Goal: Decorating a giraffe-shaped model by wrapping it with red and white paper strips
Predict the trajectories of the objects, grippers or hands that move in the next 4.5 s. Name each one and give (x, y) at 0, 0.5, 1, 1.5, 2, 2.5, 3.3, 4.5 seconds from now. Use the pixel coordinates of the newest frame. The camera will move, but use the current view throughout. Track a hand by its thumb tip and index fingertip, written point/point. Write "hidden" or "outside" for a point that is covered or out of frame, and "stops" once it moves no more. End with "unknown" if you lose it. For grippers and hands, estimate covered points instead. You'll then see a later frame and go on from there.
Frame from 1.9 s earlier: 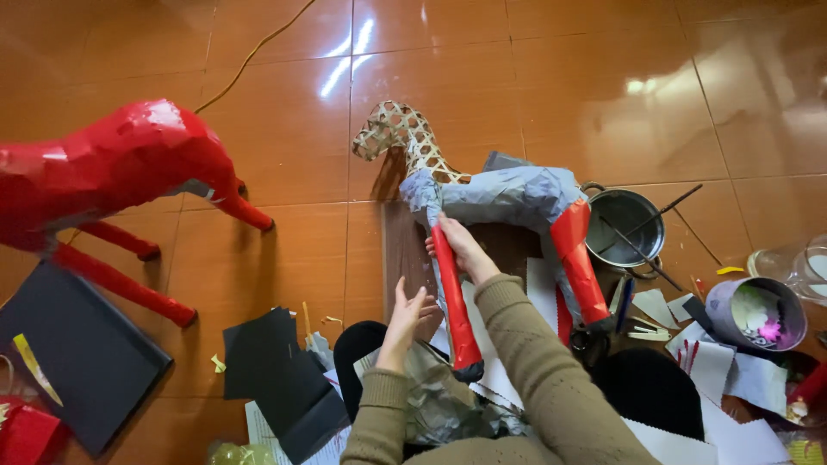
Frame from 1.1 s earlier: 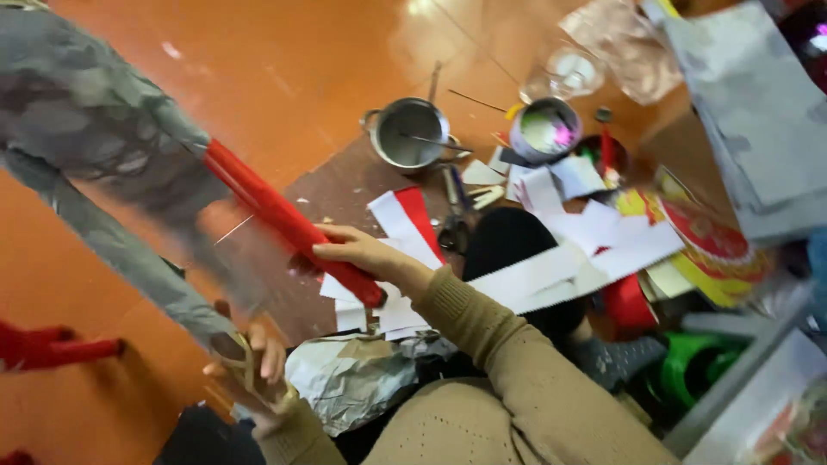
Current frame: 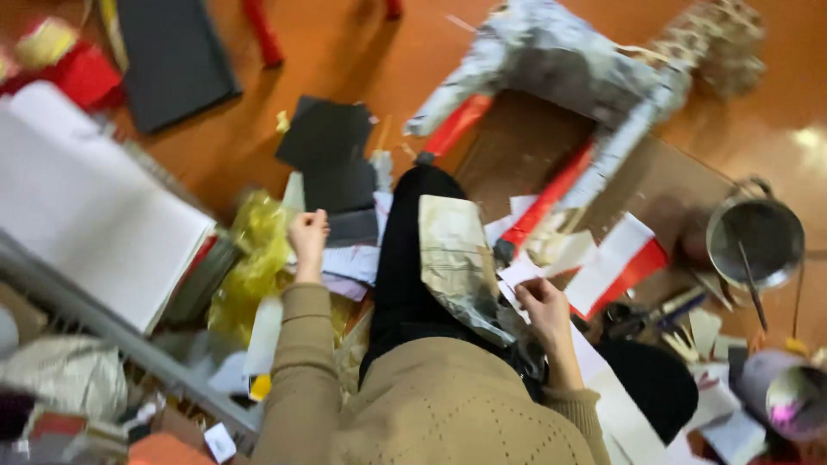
black paper piece: (344, 200) (324, 203) (294, 216) (465, 279) (558, 248) (557, 262) (560, 245) (566, 247)
left hand: (322, 209)/(321, 216) (386, 207)/(360, 204) (345, 186)/(348, 192) (499, 307)/(506, 281) (518, 246)/(521, 266) (505, 222)/(517, 238) (557, 237)/(541, 222) (579, 235)/(570, 222)
right hand: (517, 289)/(519, 287) (510, 291)/(512, 299) (502, 296)/(508, 305) (497, 255)/(484, 259) (552, 252)/(534, 243) (576, 306)/(629, 282) (557, 241)/(561, 237) (558, 246)/(560, 254)

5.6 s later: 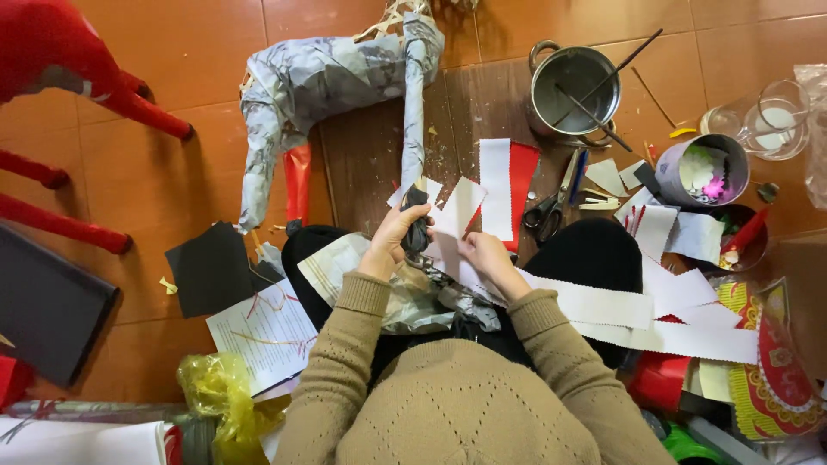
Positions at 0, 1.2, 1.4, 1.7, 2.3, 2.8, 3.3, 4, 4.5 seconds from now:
black paper piece: (415, 222) (417, 229) (418, 228) (419, 224) (411, 241) (418, 249) (418, 249) (424, 248) (427, 250)
long red paper strip with white back: (455, 252) (533, 147) (533, 153) (527, 175) (489, 221) (517, 215) (516, 204) (519, 206) (514, 223)
left hand: (433, 207)/(423, 205) (428, 209)/(423, 209) (432, 206)/(423, 202) (431, 199)/(426, 200) (385, 219)/(395, 228) (400, 220)/(399, 226) (401, 227)/(384, 204) (432, 222)/(411, 206) (424, 222)/(409, 193)
right hand: (458, 251)/(464, 251) (527, 98)/(538, 87) (528, 105)/(526, 101) (522, 148)/(510, 122) (411, 238)/(394, 219) (454, 226)/(455, 241) (445, 225)/(456, 233) (446, 229)/(447, 244) (405, 193)/(409, 213)

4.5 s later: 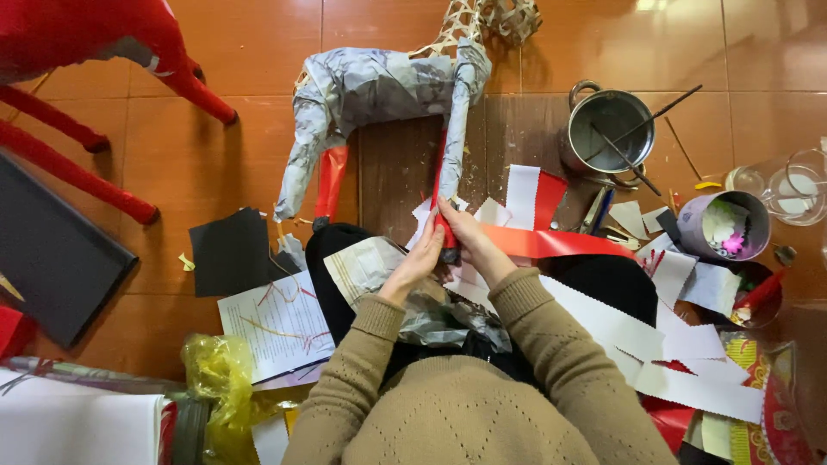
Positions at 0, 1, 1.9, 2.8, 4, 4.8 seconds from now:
long red paper strip with white back: (536, 243) (445, 180) (467, 163) (396, 163) (502, 194) (447, 219)
left hand: (451, 228)/(439, 200) (523, 218)/(531, 177) (458, 228)/(441, 215) (395, 150)/(360, 116) (462, 209)/(439, 195) (457, 211)/(432, 178)
right hand: (434, 199)/(433, 220) (459, 220)/(473, 228) (448, 207)/(437, 221) (425, 189)/(435, 184) (548, 200)/(551, 193) (435, 186)/(442, 188)

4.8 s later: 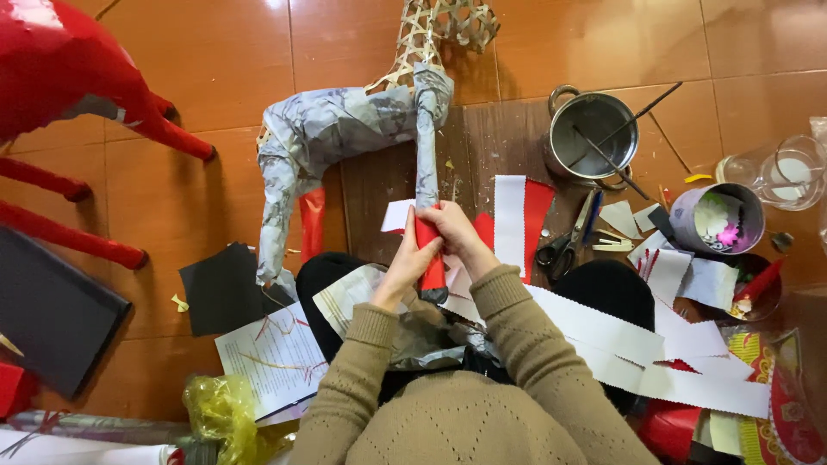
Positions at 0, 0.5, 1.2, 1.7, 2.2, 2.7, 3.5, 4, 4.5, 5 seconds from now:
long red paper strip with white back: (430, 245) (390, 168) (453, 193) (431, 235) (421, 205) (427, 203) (430, 232) stops
thin dark glue stick: (607, 161) (607, 161) (607, 161) (607, 161) (607, 161) (607, 161) (607, 161) (607, 161) (607, 161) (595, 184)
left hand: (438, 239)/(411, 206) (409, 163)/(379, 131) (449, 206)/(426, 192) (456, 223)/(421, 179) (401, 162)/(370, 131) (428, 167)/(402, 158) (441, 186)/(421, 160) (452, 223)/(417, 177) (421, 160)/(406, 131) (442, 168)/(429, 141)
right hand: (415, 213)/(423, 213) (416, 225)/(443, 181) (443, 192)/(452, 208) (408, 181)/(417, 197) (419, 171)/(425, 174) (442, 181)/(436, 177) (411, 153)/(423, 171) (412, 153)/(416, 156) (447, 148)/(455, 137) (591, 204)/(589, 179)

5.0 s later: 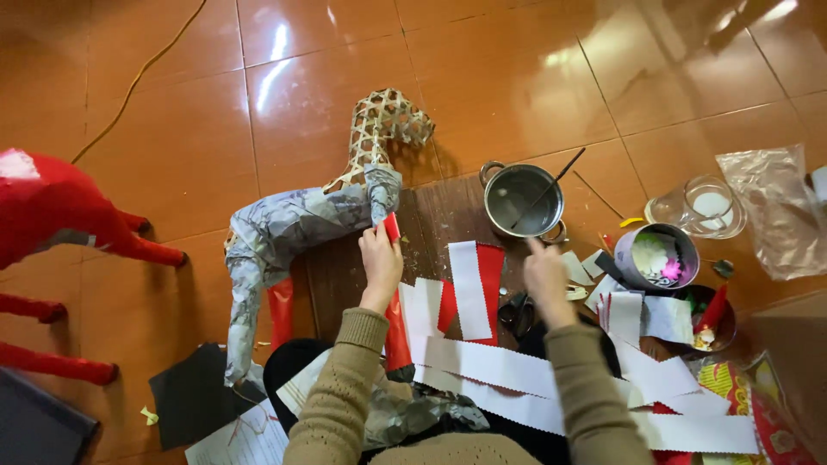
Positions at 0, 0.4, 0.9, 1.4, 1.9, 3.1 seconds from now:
thin dark glue stick: (532, 240) (492, 240) (436, 258) (395, 243) (459, 254) (535, 222)
left hand: (397, 243)/(382, 222) (380, 234)/(372, 216) (364, 231)/(359, 215) (376, 251)/(360, 218) (375, 254)/(361, 217) (397, 270)/(373, 252)
right hand: (534, 258)/(528, 235) (492, 262)/(492, 252) (450, 271)/(441, 256) (427, 259)/(411, 248) (461, 237)/(455, 229) (397, 223)/(397, 235)

